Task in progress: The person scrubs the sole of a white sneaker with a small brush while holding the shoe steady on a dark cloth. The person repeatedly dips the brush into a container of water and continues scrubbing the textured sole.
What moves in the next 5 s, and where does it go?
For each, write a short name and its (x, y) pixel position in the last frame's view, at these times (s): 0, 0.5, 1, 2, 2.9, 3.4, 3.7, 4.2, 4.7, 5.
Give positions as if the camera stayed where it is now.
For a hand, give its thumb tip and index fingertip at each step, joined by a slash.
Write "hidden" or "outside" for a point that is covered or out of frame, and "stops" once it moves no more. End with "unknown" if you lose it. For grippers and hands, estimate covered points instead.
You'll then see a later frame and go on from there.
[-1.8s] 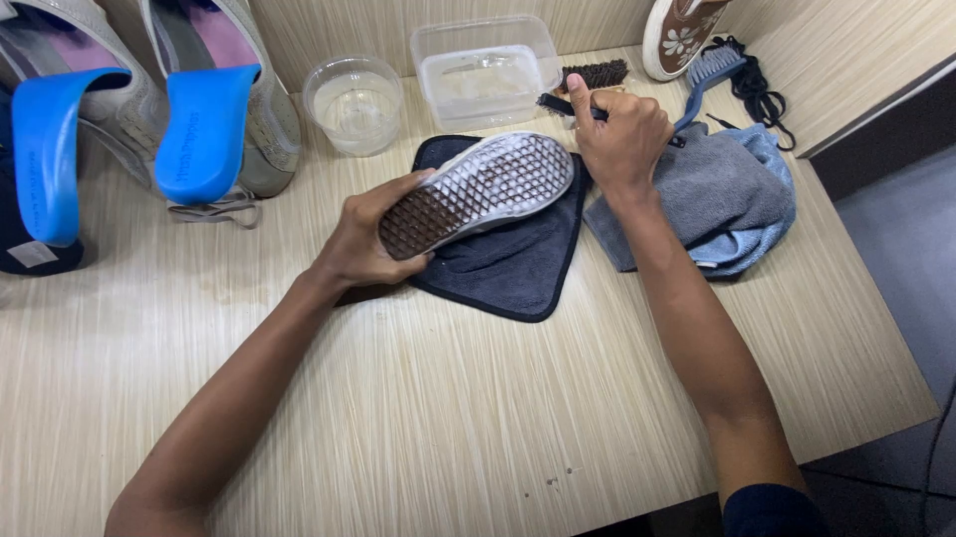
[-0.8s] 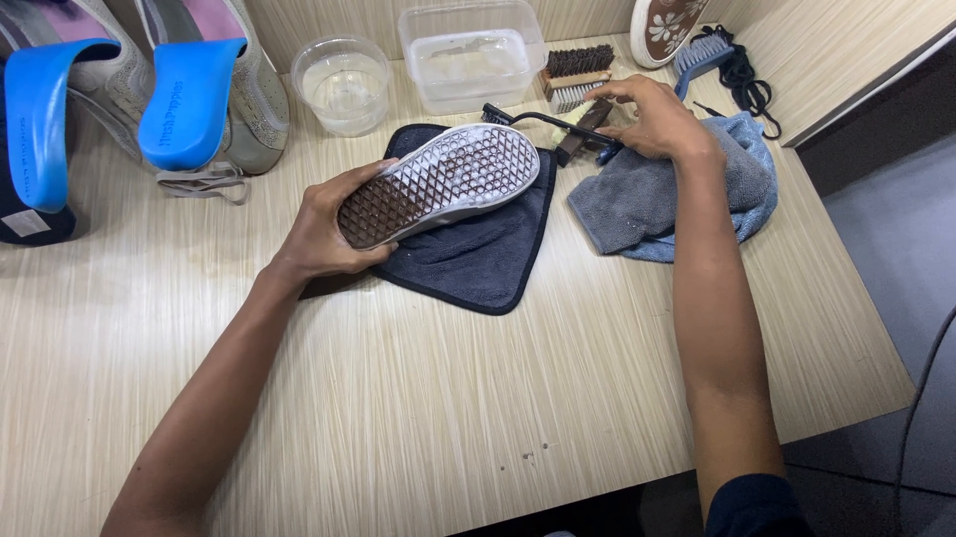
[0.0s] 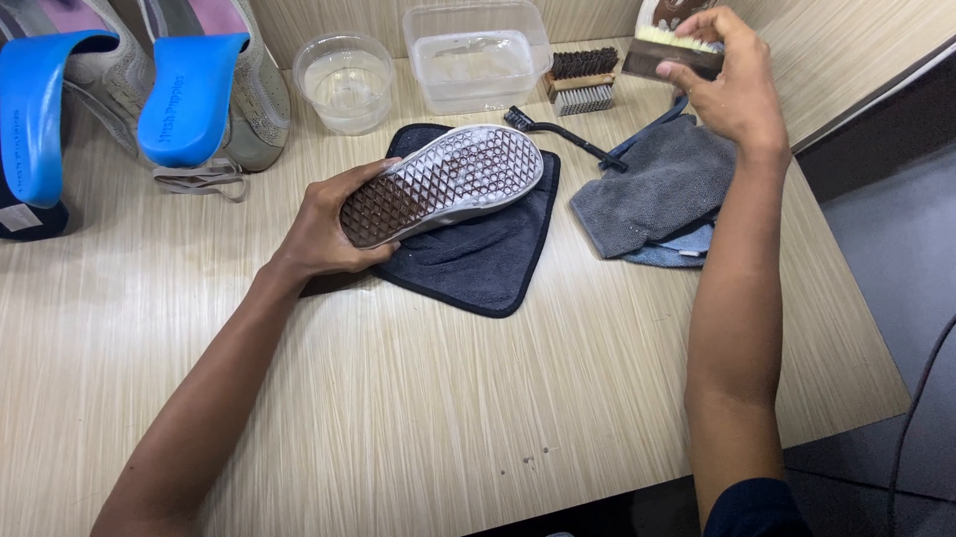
white sneaker with brown waffle sole: (442, 182) (443, 182) (444, 182) (441, 183) (439, 182) (439, 183) (448, 181) (452, 181) (451, 182) (463, 179)
dark wooden block brush with yellow V: (672, 57) (500, 17) (463, 43) (459, 42) (468, 22) (473, 111) (479, 149) (442, 192) (496, 122) (546, 135)
left hand: (394, 245)/(397, 161) (391, 244)/(396, 161) (393, 246)/(393, 160) (392, 249)/(395, 162) (392, 249)/(393, 161) (412, 248)/(394, 161) (424, 237)/(397, 167) (432, 240)/(401, 173) stops
right hand: (660, 67)/(680, 34) (492, 42)/(509, 15) (468, 66)/(476, 36) (461, 67)/(465, 43) (469, 48)/(477, 3) (495, 133)/(478, 86) (445, 178)/(472, 127) (415, 234)/(429, 179) (463, 144)/(493, 110) (509, 140)/(535, 129)

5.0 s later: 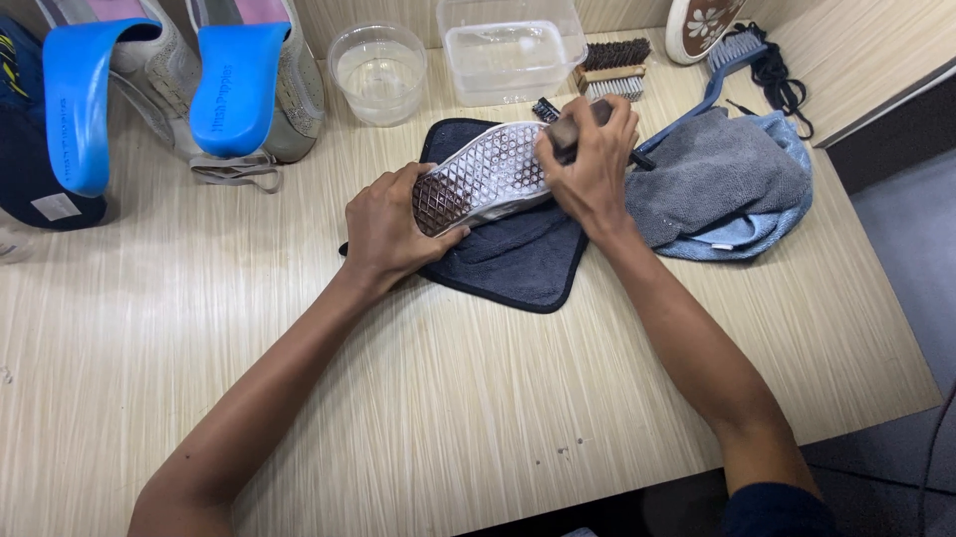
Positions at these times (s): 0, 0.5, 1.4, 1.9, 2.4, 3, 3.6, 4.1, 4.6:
white sneaker with brown waffle sole: (493, 172) (493, 178) (503, 187) stops
dark wooden block brush with yellow V: (580, 127) (555, 146) (500, 142) (547, 197) (568, 153) (549, 130) (541, 118) (548, 144) (555, 152)
left hand: (465, 230)/(431, 168) (483, 234)/(436, 171) (479, 234)/(441, 173) (473, 242)/(442, 172) (484, 245)/(451, 168) (484, 247)/(459, 181) (485, 242)/(452, 184) (488, 246)/(443, 189) (489, 245)/(440, 190)
right hand: (540, 132)/(565, 121) (532, 155)/(543, 138) (475, 169)/(481, 149) (526, 232)/(533, 205) (546, 177)/(554, 160) (526, 152)/(538, 145) (510, 141)/(528, 132) (530, 169)/(536, 164) (536, 181)/(544, 170)

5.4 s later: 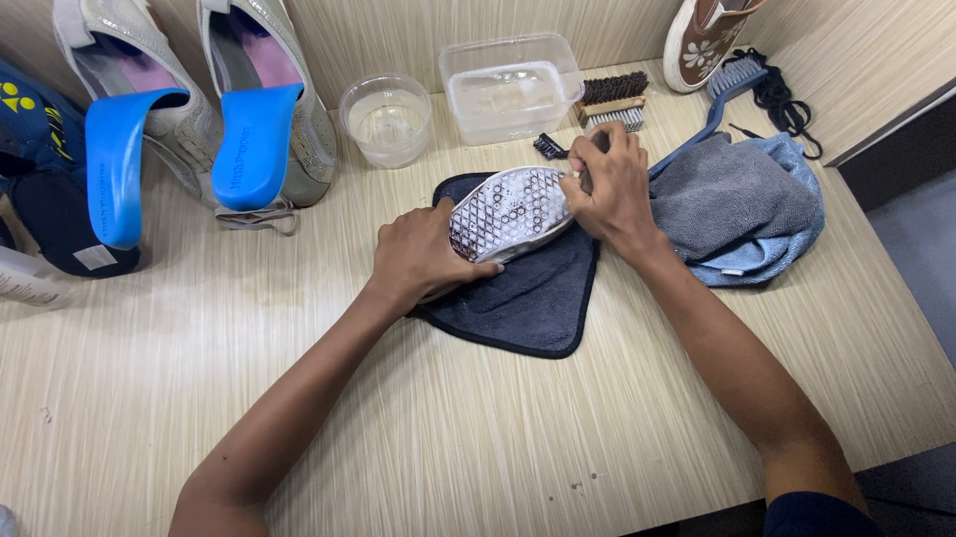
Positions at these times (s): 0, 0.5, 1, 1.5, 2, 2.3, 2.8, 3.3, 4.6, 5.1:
dark wooden block brush with yellow V: (590, 164) (557, 204) (588, 175) (537, 215) (533, 160) (521, 159) (526, 171) (542, 151) (536, 145) (543, 138)
right hand: (570, 187)/(583, 176) (537, 232)/(548, 214) (568, 194)/(578, 177) (525, 247)/(529, 223) (515, 181)/(525, 168) (499, 184)/(516, 170) (499, 200)/(524, 136) (515, 173)/(533, 136) (509, 173)/(512, 143) (513, 168)/(518, 139)

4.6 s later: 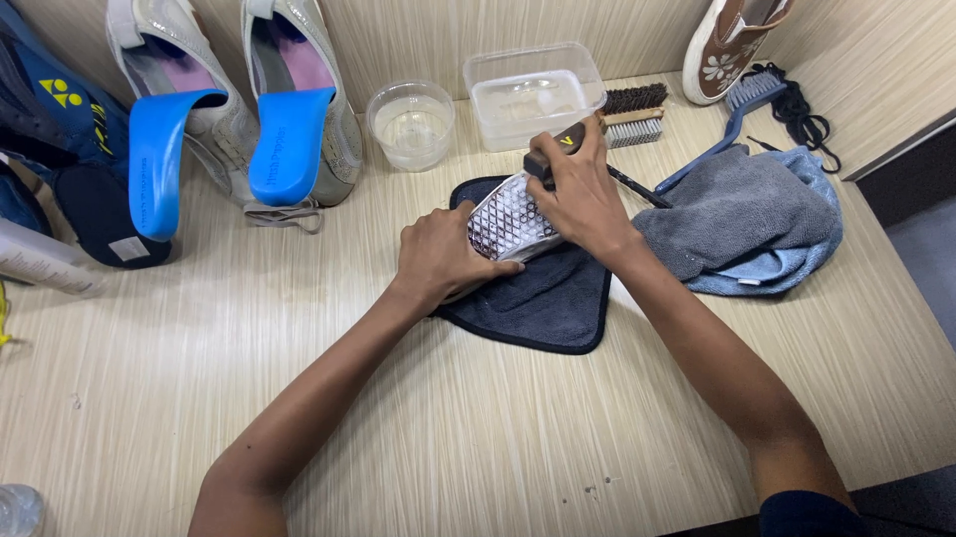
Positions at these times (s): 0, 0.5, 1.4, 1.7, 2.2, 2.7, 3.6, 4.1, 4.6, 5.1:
dark wooden block brush with yellow V: (557, 151) (564, 144) (549, 152) (562, 150) (560, 190) (567, 175) (567, 170) (552, 177) (555, 169) (540, 197)
right hand: (530, 177)/(534, 148) (534, 173)/(540, 144) (518, 163)/(529, 140) (535, 168)/(544, 154) (530, 228)/(541, 197) (544, 214)/(563, 166) (546, 200)/(565, 163) (517, 192)/(533, 180) (530, 183)/(547, 174) (517, 223)/(524, 210)

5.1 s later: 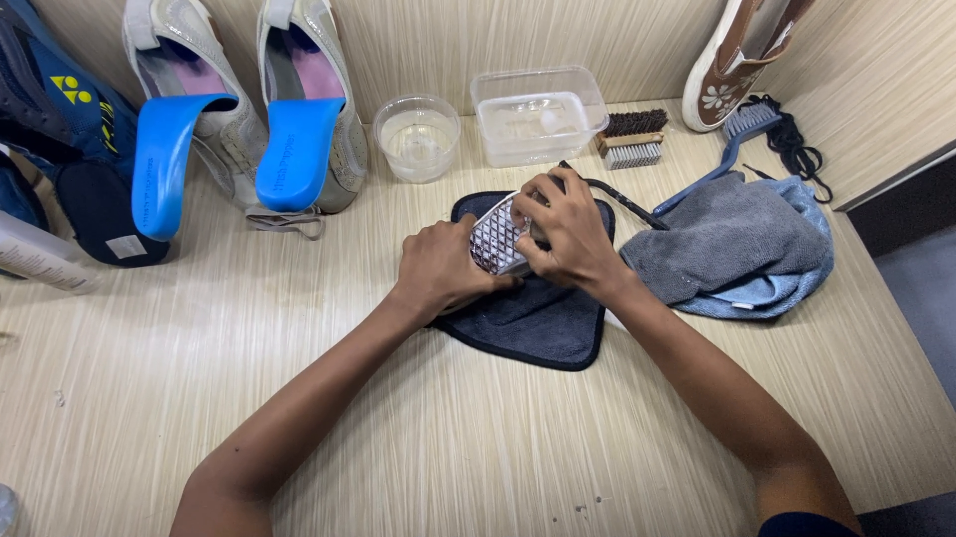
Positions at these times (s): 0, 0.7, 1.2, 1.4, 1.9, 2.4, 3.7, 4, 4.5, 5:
dark wooden block brush with yellow V: (541, 216) (566, 203) (566, 188) (564, 204) (548, 198) (520, 221) (518, 205) (532, 182) (503, 215) (557, 169)
right hand: (517, 241)/(524, 228) (549, 205)/(556, 209) (549, 197)/(559, 195) (545, 212)/(553, 207) (532, 212)/(538, 205) (500, 239)/(509, 229) (501, 210)/(510, 203) (506, 196)/(520, 192) (487, 227)/(497, 218) (532, 180)/(547, 177)

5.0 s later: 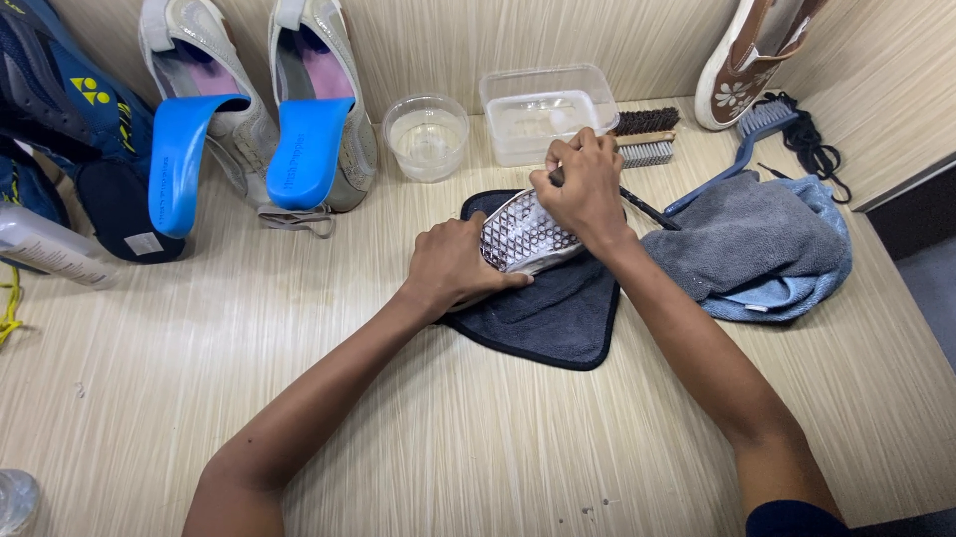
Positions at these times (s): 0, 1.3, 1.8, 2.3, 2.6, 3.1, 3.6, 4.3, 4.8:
dark wooden block brush with yellow V: (568, 169) (517, 211) (513, 203) (526, 183) (526, 188) (511, 215) (560, 180) stops
right hand: (543, 180)/(558, 177) (496, 222)/(507, 203) (488, 212)/(501, 203) (510, 181)/(520, 183) (509, 178)/(511, 188) (478, 223)/(504, 201) (526, 185)/(552, 167) (516, 191)/(548, 166) (529, 190)/(560, 164)

